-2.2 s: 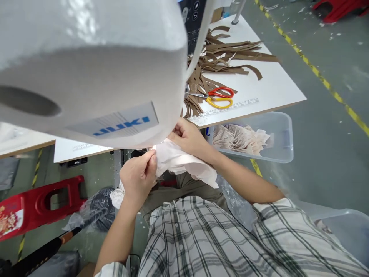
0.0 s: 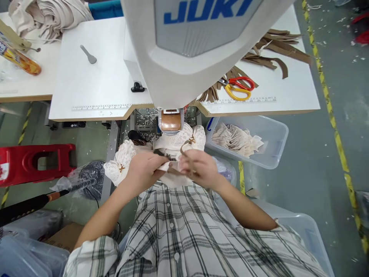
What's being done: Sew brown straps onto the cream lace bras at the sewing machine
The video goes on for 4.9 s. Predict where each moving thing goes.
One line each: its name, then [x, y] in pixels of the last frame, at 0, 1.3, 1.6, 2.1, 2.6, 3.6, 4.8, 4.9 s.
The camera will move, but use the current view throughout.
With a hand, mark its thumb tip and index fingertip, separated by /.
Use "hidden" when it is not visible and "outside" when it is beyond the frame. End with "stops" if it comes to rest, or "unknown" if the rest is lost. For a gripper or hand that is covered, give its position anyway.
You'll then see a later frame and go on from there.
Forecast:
cream lace bra with brown straps: [175, 163] [179, 174] [178, 177] [182, 170] [191, 163] [185, 159] [164, 153] [164, 154]
left hand: [166, 166]/[163, 171] [177, 146]/[175, 152] [173, 146]/[175, 153] [96, 133]/[94, 124] [108, 130]/[108, 135] [173, 151]/[179, 153] [171, 149]/[169, 153] [173, 150]/[170, 154]
right hand: [182, 168]/[181, 164] [187, 182]/[183, 162] [183, 181]/[182, 176] [212, 180]/[210, 180] [212, 157]/[206, 155] [179, 144]/[178, 145] [183, 157]/[179, 156] [179, 156]/[173, 154]

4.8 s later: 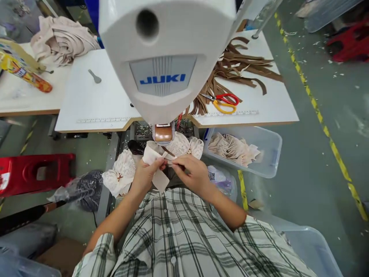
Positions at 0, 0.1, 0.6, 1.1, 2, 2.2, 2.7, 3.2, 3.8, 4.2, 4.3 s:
cream lace bra with brown straps: [159, 160] [158, 161] [163, 157] [165, 156] [171, 154] [170, 154] [170, 154] [167, 152] [160, 141] [164, 140] [163, 140]
left hand: [164, 157]/[164, 161] [166, 158]/[164, 161] [169, 164]/[169, 167] [173, 164]/[171, 163] [176, 166]/[175, 165] [176, 166]/[173, 167] [177, 162]/[173, 163] [139, 161]/[155, 146] [159, 159]/[162, 143] [161, 150]/[167, 134] [161, 150]/[167, 133]
right hand: [176, 164]/[172, 163] [171, 163]/[167, 162] [173, 164]/[173, 165] [175, 166]/[176, 168] [181, 166]/[181, 164] [179, 166]/[178, 162] [178, 164]/[178, 166] [179, 155]/[177, 156] [171, 135]/[183, 132] [171, 131]/[168, 130] [172, 131]/[170, 132]

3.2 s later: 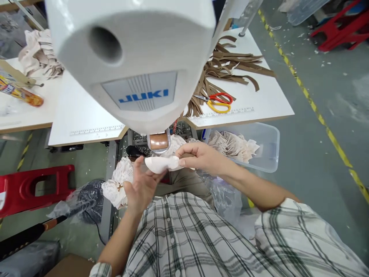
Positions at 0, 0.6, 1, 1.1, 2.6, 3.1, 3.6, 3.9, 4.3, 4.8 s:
cream lace bra with brown straps: [163, 162] [156, 150] [159, 149] [159, 149] [160, 149] [163, 148] [170, 147] [168, 147] [163, 146] [175, 159]
left hand: [134, 175]/[151, 156] [157, 168]/[159, 151] [157, 159]/[162, 142] [158, 159]/[162, 142] [164, 154]/[158, 138] [166, 153]/[157, 139] [165, 153]/[158, 137] [164, 153]/[157, 137] [165, 155]/[149, 135] [186, 190]/[175, 162]
right hand: [176, 165]/[174, 166] [166, 144]/[178, 140] [165, 140]/[162, 139] [167, 139]/[165, 140] unknown

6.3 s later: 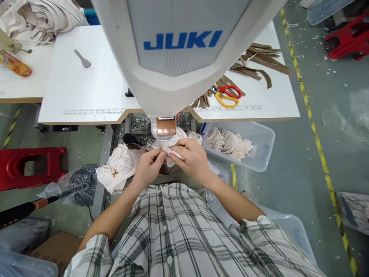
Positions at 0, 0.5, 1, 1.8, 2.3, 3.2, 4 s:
cream lace bra with brown straps: [173, 145] [176, 143] [177, 141] [179, 147] [175, 147] [170, 148] [182, 148]
scissors with red and yellow handles: [225, 95] [225, 95] [225, 95] [211, 167] [187, 169] [181, 169] [242, 71]
left hand: [166, 152]/[166, 163] [166, 153]/[166, 163] [168, 148]/[164, 157] [164, 149]/[165, 154] [160, 156]/[160, 161] [155, 151]/[156, 159] [166, 153]/[163, 159]
right hand: [170, 154]/[171, 150] [170, 153]/[167, 150] [184, 139]/[180, 136] [212, 167]/[210, 155] [187, 172]/[184, 162] [182, 171]/[179, 162] [172, 155]/[170, 152]

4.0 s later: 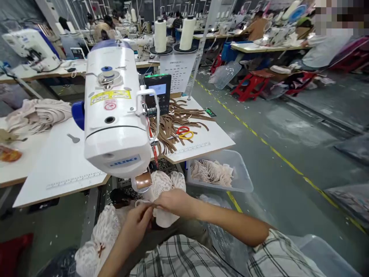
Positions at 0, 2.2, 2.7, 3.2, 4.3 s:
cream lace bra with brown straps: [164, 196] [146, 191] [146, 191] [148, 188] [155, 187]
left hand: [150, 206]/[150, 214] [150, 201]/[143, 183] [151, 200]/[143, 182] [150, 199]/[141, 182] [149, 197]/[133, 179]

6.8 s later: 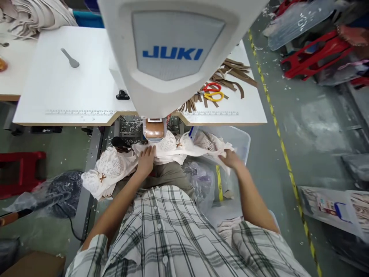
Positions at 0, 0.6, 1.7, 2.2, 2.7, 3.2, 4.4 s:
cream lace bra with brown straps: [176, 148] [156, 153] [182, 143] [182, 143] hidden hidden hidden
cream lace bra with brown straps: [107, 171] [98, 174] [216, 195] [210, 175] [224, 163] [245, 166] [296, 161]
left hand: [150, 156]/[154, 147] [86, 191]/[89, 198] [187, 177]/[183, 179] [147, 162]/[144, 167] [145, 148]/[144, 147] [170, 166]/[167, 169] [162, 165]/[161, 168]
right hand: [216, 146]/[220, 147] [155, 157]/[162, 143] [193, 152]/[187, 155] [256, 130]/[251, 134] [195, 149]/[196, 153] [170, 168]/[168, 169] [167, 176]/[166, 177]

